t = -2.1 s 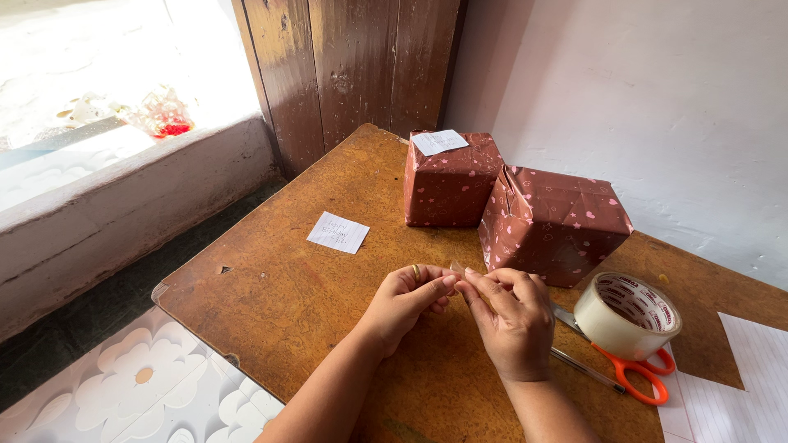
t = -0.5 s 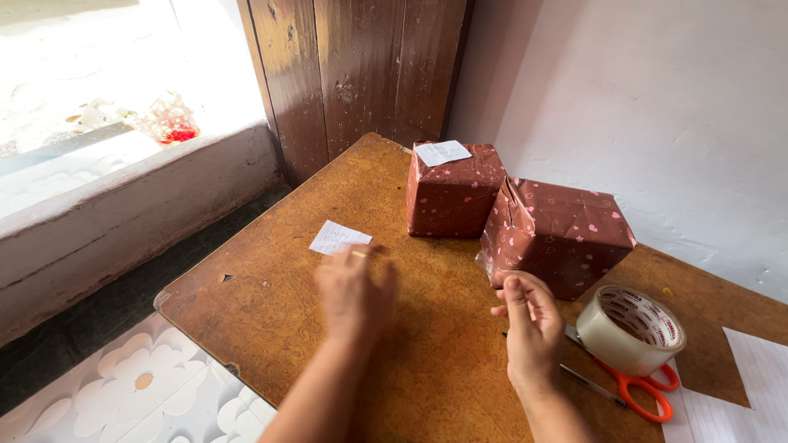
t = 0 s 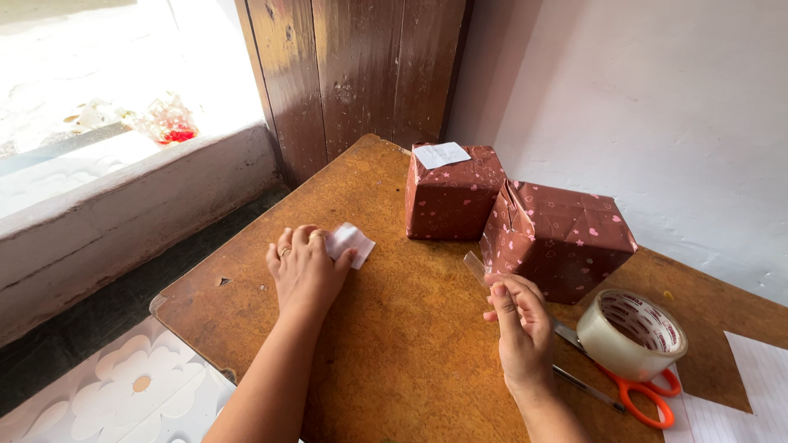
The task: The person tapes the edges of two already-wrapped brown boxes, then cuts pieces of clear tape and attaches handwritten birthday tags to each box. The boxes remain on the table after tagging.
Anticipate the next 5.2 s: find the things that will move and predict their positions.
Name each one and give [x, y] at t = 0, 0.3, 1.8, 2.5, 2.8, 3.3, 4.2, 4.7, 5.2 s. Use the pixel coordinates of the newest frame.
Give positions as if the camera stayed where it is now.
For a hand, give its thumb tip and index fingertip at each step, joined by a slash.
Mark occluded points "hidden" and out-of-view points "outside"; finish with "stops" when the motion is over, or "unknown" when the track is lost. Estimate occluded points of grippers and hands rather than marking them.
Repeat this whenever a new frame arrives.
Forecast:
white handwritten birthday tag: [350, 245] [365, 243] [459, 284] [635, 197] [643, 169] [594, 181] [577, 161] [563, 158] [484, 234]
larger brown gift box with pink hearts: [558, 241] [558, 241] [558, 241] [558, 241] [552, 241] [499, 257] [494, 248] [500, 244] [502, 251]
left hand: [354, 250]/[323, 230] [365, 248]/[351, 235] [449, 291]/[437, 272] [479, 293]/[453, 262] [492, 299]/[463, 248] [499, 309]/[426, 232] [471, 276]/[428, 232] [452, 263]/[446, 241] [458, 269]/[446, 243]
right hand: [500, 288]/[487, 286] [488, 294]/[490, 276] [487, 302]/[480, 296] [648, 227]/[641, 231] [588, 229]/[641, 197] [538, 242]/[597, 214] [526, 256]/[588, 183] [560, 228]/[578, 185] [498, 216]/[509, 216]

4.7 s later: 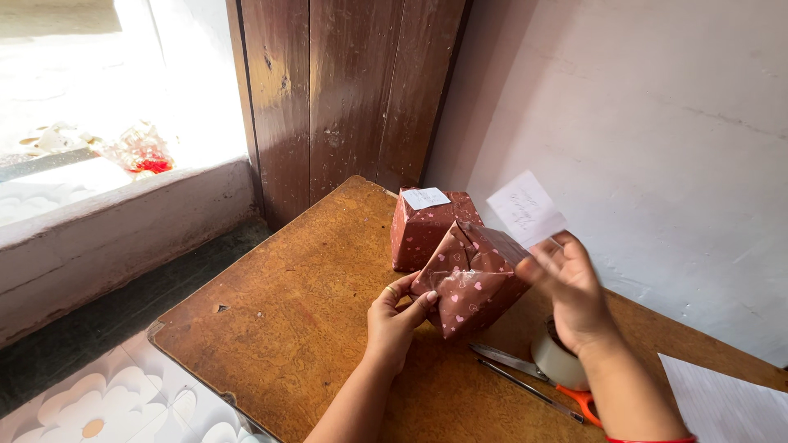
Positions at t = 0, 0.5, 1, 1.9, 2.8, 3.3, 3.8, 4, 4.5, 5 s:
white handwritten birthday tag: [527, 209] [464, 269] [460, 273] [452, 283] [454, 284] [460, 289] [459, 285] [456, 286] [463, 281] [465, 283]
larger brown gift box with pink hearts: [474, 278] [476, 284] [472, 289] [461, 298] [467, 293] [468, 298] [470, 292] stops
left hand: [433, 295]/[426, 275] [438, 300]/[427, 277] [439, 294]/[427, 282] [454, 301]/[421, 298] [422, 280]/[420, 296] stops
right hand: [525, 266]/[538, 231] [475, 255]/[482, 255] [467, 260]/[483, 259] [451, 279]/[472, 261] [462, 275]/[479, 252] [458, 264]/[478, 250] [483, 277]/[482, 250] [479, 283]/[481, 251] [459, 311]/[522, 238] [456, 311]/[519, 245]

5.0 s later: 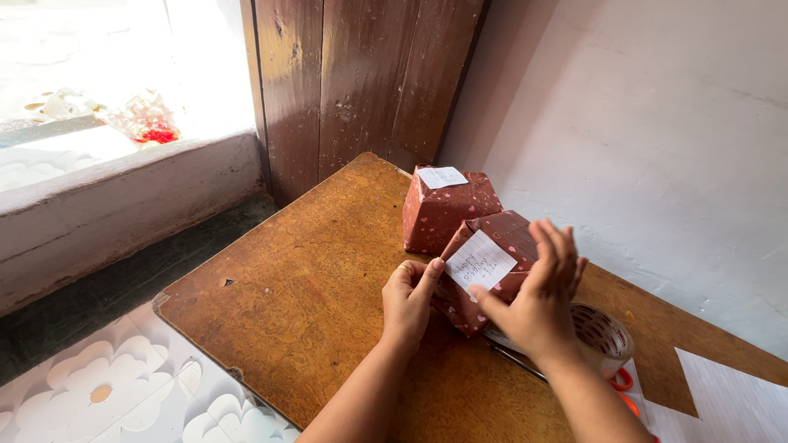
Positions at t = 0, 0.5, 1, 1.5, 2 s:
white handwritten birthday tag: [480, 263] [475, 271] [479, 265] [495, 242] [520, 236]
larger brown gift box with pink hearts: [489, 271] [488, 274] [493, 271] [496, 259] [501, 253]
left hand: [438, 261]/[435, 276] [440, 263]/[438, 277] [440, 263]/[438, 276] [428, 262]/[423, 255] [476, 313]/[434, 229]
right hand: [469, 291]/[540, 226] [475, 238]/[551, 179] [512, 262]/[577, 214] [505, 304]/[542, 233] [506, 296]/[541, 258]

